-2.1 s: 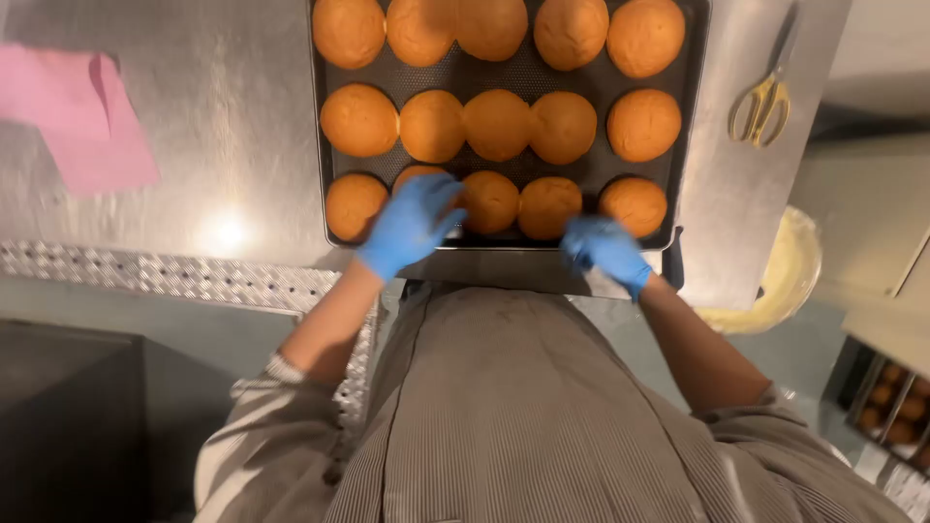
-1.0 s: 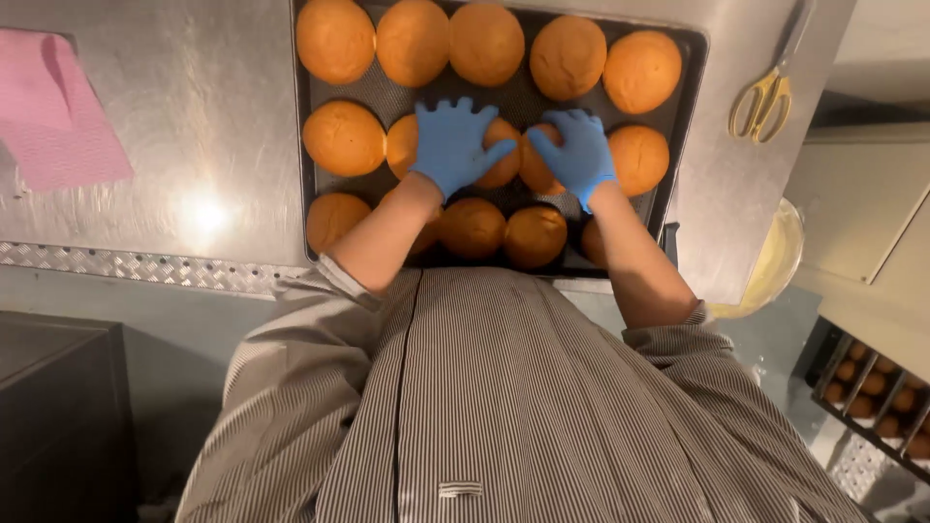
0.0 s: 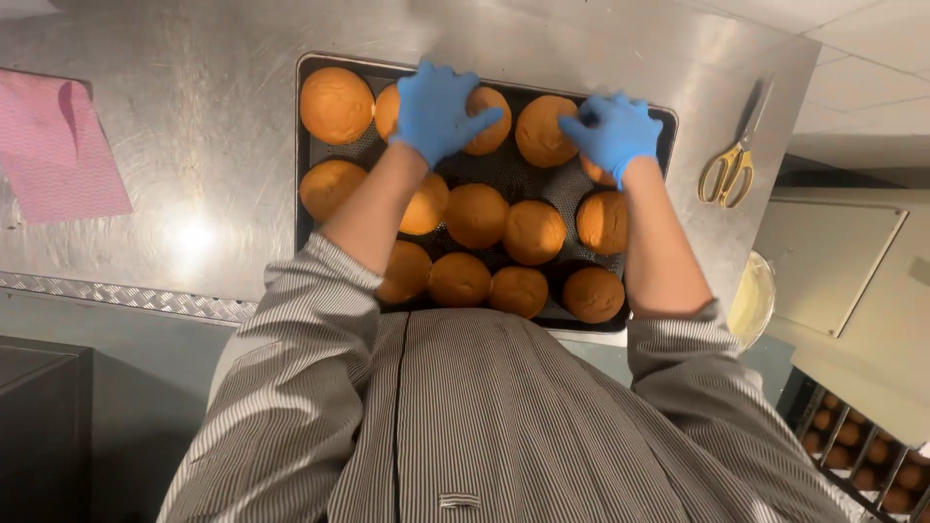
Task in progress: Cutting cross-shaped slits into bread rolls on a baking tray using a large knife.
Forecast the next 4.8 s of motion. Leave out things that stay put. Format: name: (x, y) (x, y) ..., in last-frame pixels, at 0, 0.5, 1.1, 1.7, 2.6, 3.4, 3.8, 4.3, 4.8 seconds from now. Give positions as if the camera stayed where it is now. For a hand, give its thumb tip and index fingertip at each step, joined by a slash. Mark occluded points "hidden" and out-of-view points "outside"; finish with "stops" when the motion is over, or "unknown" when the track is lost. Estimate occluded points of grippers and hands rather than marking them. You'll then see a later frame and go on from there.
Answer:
round bread roll: (336, 105) (315, 105) (317, 95) (317, 95) (317, 95) (317, 95) (317, 95) (326, 92) (367, 113)
round bread roll: (407, 113) (395, 123) (429, 118) (412, 102) (412, 102) (412, 102) (412, 102) (412, 102) (509, 165)
round bread roll: (480, 121) (461, 116) (493, 131) (473, 126) (473, 126) (473, 126) (473, 126) (475, 140) (572, 183)
round bread roll: (548, 131) (528, 132) (540, 111) stops
round bread roll: (615, 150) (602, 133) stops
round bread roll: (418, 203) (418, 203) (418, 203) (418, 186) (425, 170) (425, 170) (423, 168) (420, 190) (420, 190)
round bread roll: (329, 268) (329, 268) (329, 268) (316, 254) stops
round bread roll: (403, 272) (403, 272) (403, 272) (403, 272) (395, 252) (378, 256) stops
round bread roll: (459, 280) (459, 280) (459, 280) (459, 280) (459, 280) (450, 260) stops
round bread roll: (593, 293) (593, 293) (593, 293) (593, 293) (595, 260) (565, 269) (561, 289) stops
left hand: (498, 117)/(472, 92) (357, 85)/(321, 43) (357, 131)/(321, 112) (337, 221)/(302, 190) (420, 229)/(402, 198) (471, 245)/(452, 228) (427, 144)/(401, 136) (379, 129)/(343, 54) (388, 148)/(353, 101)
right hand: (560, 127)/(580, 120) (519, 126)/(545, 112) (442, 128)/(465, 96) (424, 196)/(445, 151) (524, 236)/(554, 238) (550, 263)/(569, 240) (485, 233)/(483, 194) (446, 152)/(451, 77) (533, 209)/(540, 142)

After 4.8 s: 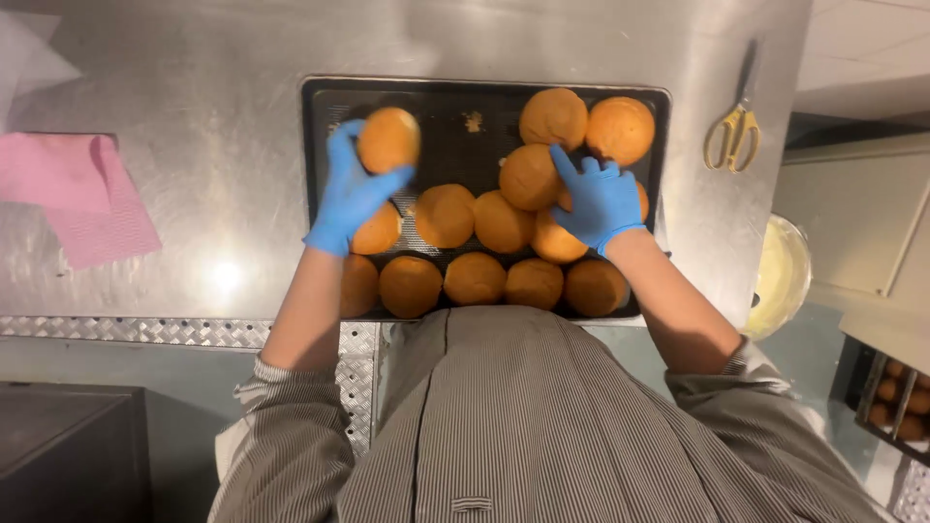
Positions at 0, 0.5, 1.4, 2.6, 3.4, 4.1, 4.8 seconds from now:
large black-handled knife: (667, 237) (667, 237) (683, 161) (508, 191) (487, 191) (539, 191) (536, 187)
round bread roll: (389, 141) (606, 197) (579, 261) (519, 263) (524, 378) (509, 261) (564, 328)
round bread roll: (530, 176) (608, 170) stops
round bread roll: (593, 186) (618, 203) stops
left hand: (406, 169)/(367, 125) (527, 189)/(543, 154) (453, 177)/(527, 112) (461, 212)/(508, 169) (425, 251)/(516, 159) (450, 180)/(521, 155) (502, 228)/(563, 190)
right hand: (554, 214)/(557, 147) (585, 217)/(589, 177) (667, 281)/(663, 263) (579, 308)/(582, 296) (601, 327)/(594, 329) (610, 316)/(618, 307) (605, 313)/(612, 303)

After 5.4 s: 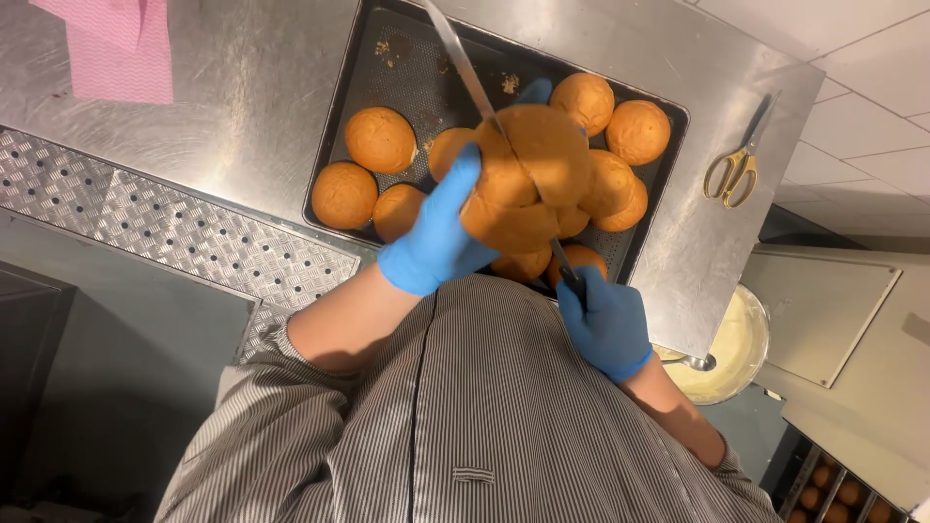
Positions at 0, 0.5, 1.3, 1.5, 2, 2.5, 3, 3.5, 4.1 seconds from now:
large black-handled knife: (506, 145) (564, 146) (523, 147) (551, 135) (523, 155) (520, 143) (565, 152) (649, 160) (673, 169)
round bread roll: (525, 177) (505, 149) (511, 138) (555, 176) (527, 152) (544, 163) (464, 107) (412, 71) (389, 43)
round bread roll: (452, 154) (452, 154) (452, 154) (452, 154) (452, 154) (452, 154) (452, 154) (452, 154) (522, 198)
left hand: (471, 146)/(543, 138) (448, 106)/(524, 80) (463, 117)/(530, 112) (501, 159)/(534, 153) (472, 126)/(528, 122) (485, 144)/(536, 140) (427, 92)/(430, 81) (422, 93)/(401, 34) (498, 232)/(506, 175)
right hand: (562, 288)/(570, 283) (587, 289)/(586, 271) (568, 296)/(575, 285) (570, 277)/(579, 267) (560, 289)/(568, 279) (555, 296)/(564, 294) (578, 268)/(575, 257) (630, 267)/(620, 268) (617, 257)/(617, 254)

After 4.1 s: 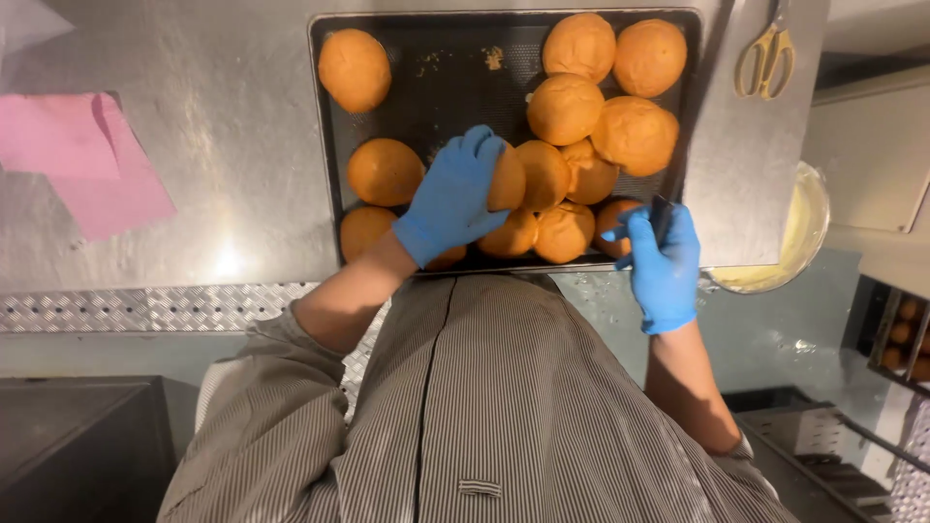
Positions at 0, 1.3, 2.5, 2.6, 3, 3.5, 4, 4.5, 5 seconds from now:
large black-handled knife: (697, 102) (551, 100) (521, 92) (520, 89) (500, 111) (570, 109) (551, 104) (535, 87) (590, 116)
round bread roll: (491, 176) (480, 139) (535, 167) (534, 152) (507, 145) (528, 139) (538, 167) (534, 157) (474, 146)
left hand: (502, 206)/(499, 143) (412, 125)/(503, 83) (494, 163)/(557, 139) (492, 149)/(541, 127) (425, 109)/(519, 97) (478, 120)/(541, 105) (492, 144)/(554, 124) (483, 140)/(554, 129) (432, 99)/(511, 82)
right hand: (636, 217)/(638, 213) (587, 253)/(580, 230) (564, 260)/(568, 248) (565, 252)/(570, 242) (594, 270)/(598, 257) (603, 274)/(611, 266) (590, 268)/(601, 264) (583, 258)/(592, 255) (627, 284)/(622, 279)

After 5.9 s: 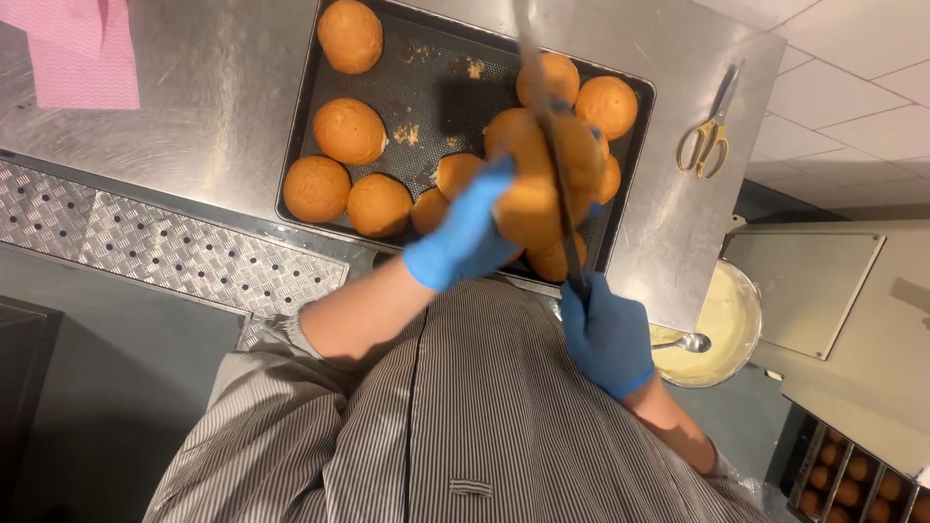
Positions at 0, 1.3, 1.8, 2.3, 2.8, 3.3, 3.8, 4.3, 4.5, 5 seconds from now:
large black-handled knife: (549, 138) (498, 132) (639, 117) (697, 127) (719, 123) (593, 146) (543, 155) (558, 136) (564, 150) (585, 162)
round bread roll: (349, 131) (349, 131) (349, 131) (368, 146) (621, 182) (599, 151) (581, 150) (608, 188) (615, 198) (610, 170)
round bread roll: (543, 176) (488, 153) (437, 88) (451, 57) stops
left hand: (500, 162)/(552, 136) (458, 137)/(473, 122) (463, 104)/(412, 47) (397, 181)/(356, 114) (559, 246)/(550, 123) (474, 138)/(548, 123) (491, 163)/(547, 165) (524, 195)/(575, 188) (517, 198)/(569, 190) (501, 136)/(568, 137)
right hand: (566, 292)/(574, 286) (542, 254)/(534, 263) (626, 245)/(613, 254) (609, 240)/(618, 238) (634, 192)/(634, 165) (593, 274)/(596, 271) (577, 304)/(582, 297) (573, 292)/(578, 287) (576, 293)/(567, 298) (596, 299)/(603, 295)

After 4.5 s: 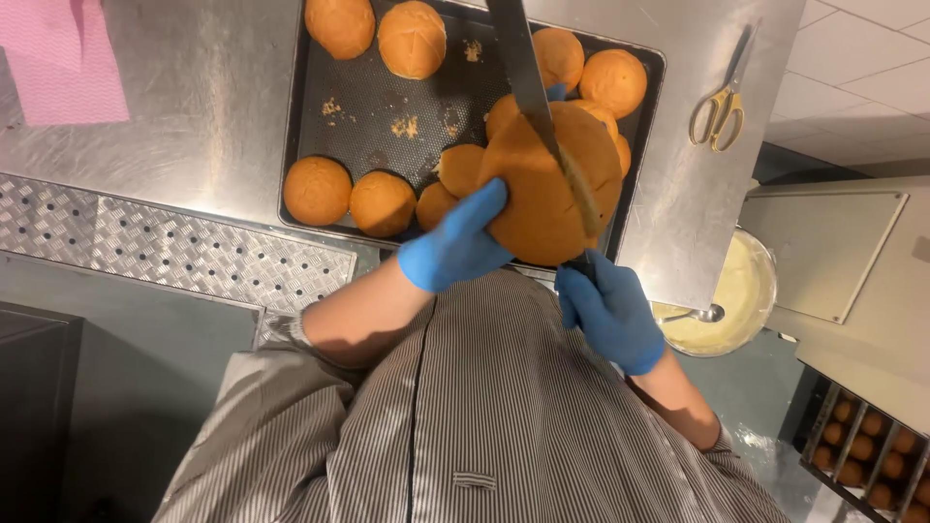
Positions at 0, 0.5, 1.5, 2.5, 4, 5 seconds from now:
large black-handled knife: (543, 128) (564, 139) (527, 120) (561, 124) (486, 124) (565, 101)
round bread roll: (549, 183) (531, 154) (535, 168) (510, 130) (470, 106) (332, 101)
round bread roll: (464, 170) (464, 170) (464, 170) (464, 170) (464, 170) (488, 188)
left hand: (495, 183)/(551, 170) (470, 121)/(543, 114) (472, 155)/(543, 144) (458, 115)/(515, 93) (435, 126)/(437, 94) (494, 214)/(485, 147)
right hand: (567, 276)/(559, 282) (586, 282)/(594, 277) (566, 273)/(573, 269) (580, 274)/(579, 262) (538, 245)/(550, 242) (549, 200)/(559, 204)

